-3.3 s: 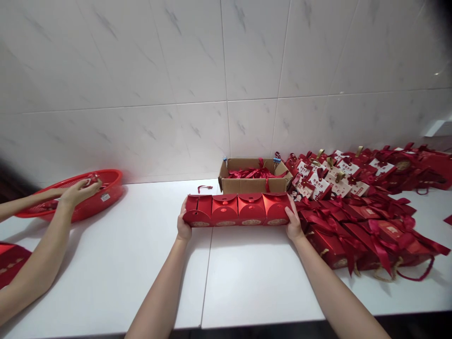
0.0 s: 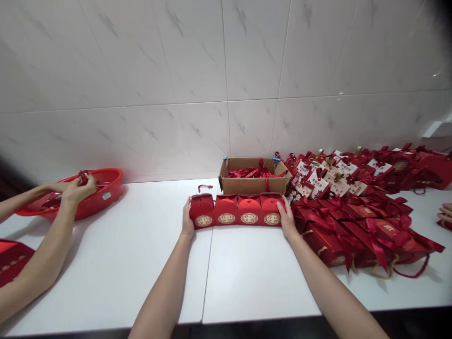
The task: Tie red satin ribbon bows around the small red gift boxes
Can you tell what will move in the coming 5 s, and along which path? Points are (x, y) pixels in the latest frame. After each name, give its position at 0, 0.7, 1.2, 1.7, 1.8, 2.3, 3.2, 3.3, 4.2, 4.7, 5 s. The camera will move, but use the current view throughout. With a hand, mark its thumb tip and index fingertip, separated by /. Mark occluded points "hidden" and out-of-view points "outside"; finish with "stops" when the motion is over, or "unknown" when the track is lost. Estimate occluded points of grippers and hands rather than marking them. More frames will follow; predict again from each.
small red gift box: (202, 212) (202, 212) (202, 212) (202, 212) (202, 212) (202, 212) (202, 212) (202, 212) (202, 212) (202, 212) (198, 220)
red satin ribbon: hidden hidden (340, 325) outside outside outside outside outside (399, 286) (334, 236) (307, 226)
left hand: (188, 205)/(190, 197) (183, 205)/(181, 199) (191, 261)/(193, 240) outside outside outside outside outside (219, 313)/(209, 333) (201, 213)/(191, 190) (193, 221)/(188, 196)
right hand: (276, 206)/(271, 198) (260, 182)/(262, 184) outside/(269, 327) outside outside outside outside outside outside (421, 197)/(395, 211) (363, 187)/(352, 209)

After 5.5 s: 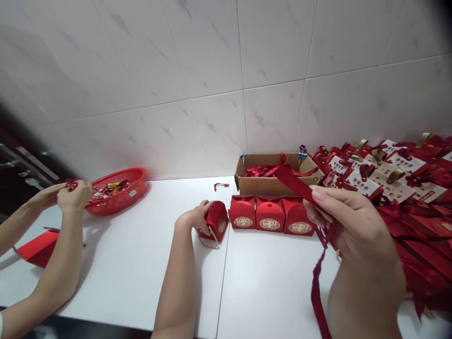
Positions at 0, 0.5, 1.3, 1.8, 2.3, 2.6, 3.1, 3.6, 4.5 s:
small red gift box: (215, 221) (228, 213) (255, 198) (256, 200) (259, 199) (261, 199) (261, 204) (262, 206) (258, 207)
red satin ribbon: (326, 243) (343, 241) (310, 237) (305, 238) (304, 238) (291, 237) (289, 237) stops
right hand: (316, 193)/(322, 219) (327, 187)/(333, 213) (290, 179)/(303, 194) (287, 179)/(295, 191) (285, 179)/(289, 189) (274, 187)/(275, 180) (269, 188)/(268, 184) (269, 188)/(269, 184) (263, 203)/(270, 187)

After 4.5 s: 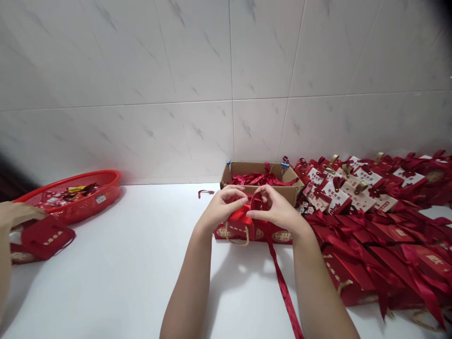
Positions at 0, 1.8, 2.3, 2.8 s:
small red gift box: (244, 217) (241, 265) stops
red satin ribbon: (272, 249) (240, 244) (241, 252) (242, 243)
left hand: (247, 199)/(248, 201) (177, 199)/(185, 200) (195, 250)/(195, 255) (204, 284)/(207, 282)
right hand: (249, 213)/(256, 197) (281, 251)/(269, 225) unknown

